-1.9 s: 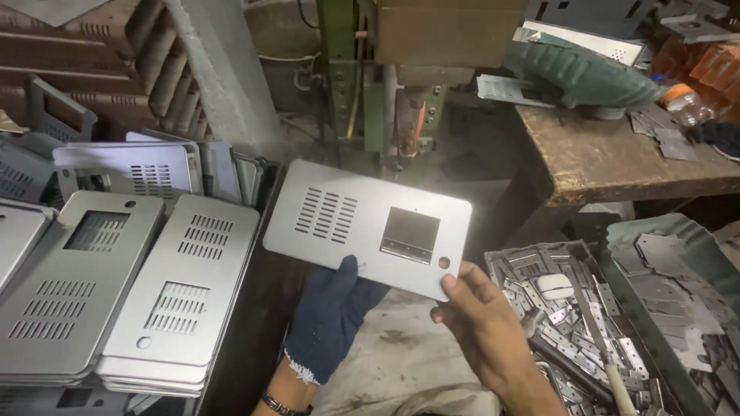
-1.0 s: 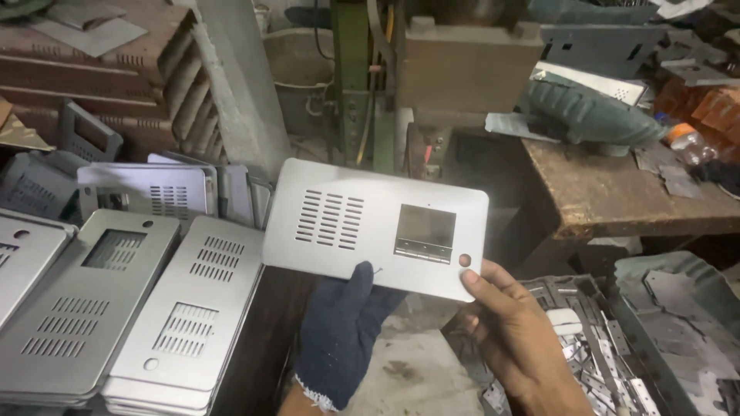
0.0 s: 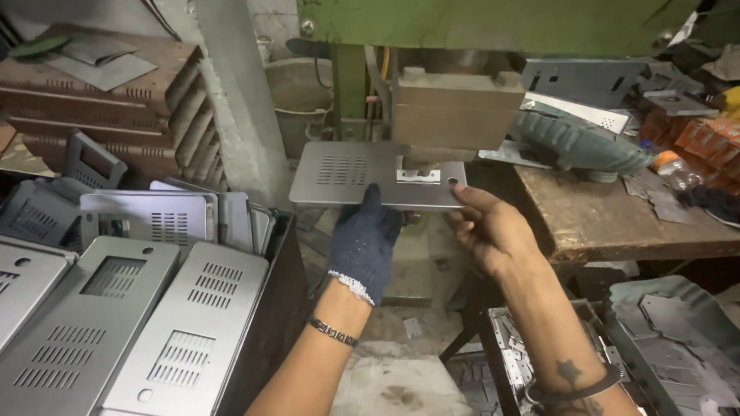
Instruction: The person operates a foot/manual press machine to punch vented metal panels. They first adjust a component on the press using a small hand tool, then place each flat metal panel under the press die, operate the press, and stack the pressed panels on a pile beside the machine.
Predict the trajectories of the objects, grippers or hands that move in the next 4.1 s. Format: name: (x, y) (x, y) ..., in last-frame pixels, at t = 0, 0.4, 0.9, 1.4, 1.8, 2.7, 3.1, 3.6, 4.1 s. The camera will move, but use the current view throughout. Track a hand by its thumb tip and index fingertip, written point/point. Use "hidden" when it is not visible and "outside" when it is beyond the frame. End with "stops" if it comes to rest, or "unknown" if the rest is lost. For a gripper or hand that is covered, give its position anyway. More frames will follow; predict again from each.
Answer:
vented silver metal panel with hinge: (379, 176) (381, 177) (377, 179) (380, 178) (392, 180) (375, 170) (369, 181) (366, 181) (341, 191)
left hand: (372, 192)/(372, 186) (373, 193)/(371, 185) (375, 208)/(387, 188) (346, 193)/(347, 184) (360, 193)/(363, 184) (342, 190)/(340, 179) (334, 194)/(333, 183) (333, 196)/(332, 185) (304, 222)/(307, 202)
right hand: (461, 189)/(458, 193) (462, 191)/(458, 193) (464, 195)/(459, 198) (470, 194)/(464, 195) (476, 197)/(474, 200) (466, 189)/(461, 190) (453, 196)/(448, 200) (477, 212)/(458, 220) (495, 278)/(475, 281)

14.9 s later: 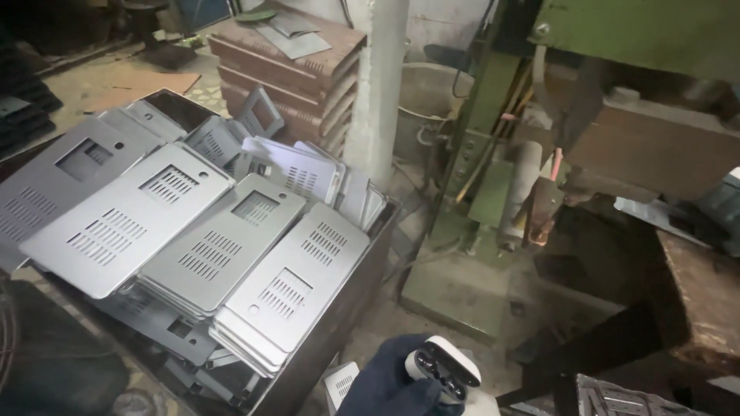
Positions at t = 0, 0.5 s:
left hand: (426, 390)/(429, 349) (444, 398)/(442, 355)

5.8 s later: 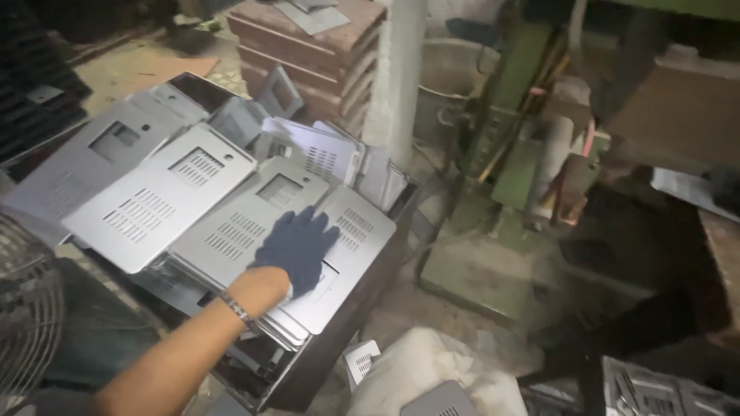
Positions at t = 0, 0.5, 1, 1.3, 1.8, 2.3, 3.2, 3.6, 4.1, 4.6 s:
vented silver metal panel with hinge: (445, 404) outside outside (540, 399) (546, 378) (643, 378) (681, 399) (676, 400) (729, 398) (703, 383)
left hand: (317, 262)/(335, 226) (417, 327)/(432, 300) (493, 375)/(503, 374) (514, 362)/(522, 364) (502, 395)/(516, 386) (528, 372)/(539, 374) (536, 384)/(552, 383) (546, 390)/(549, 395) outside/(568, 410) (566, 380)/(547, 350)

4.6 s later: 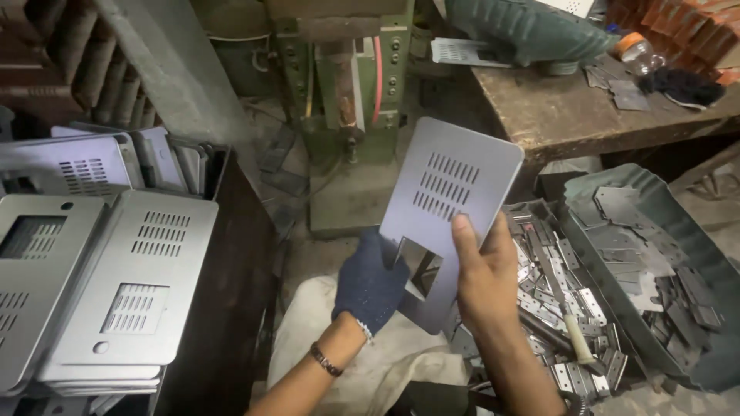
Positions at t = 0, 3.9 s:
vented silver metal panel with hinge: (442, 222) (503, 247)
left hand: (406, 264)/(387, 247) (452, 292)/(466, 276)
right hand: (462, 221)/(463, 202) (660, 260)/(668, 265)

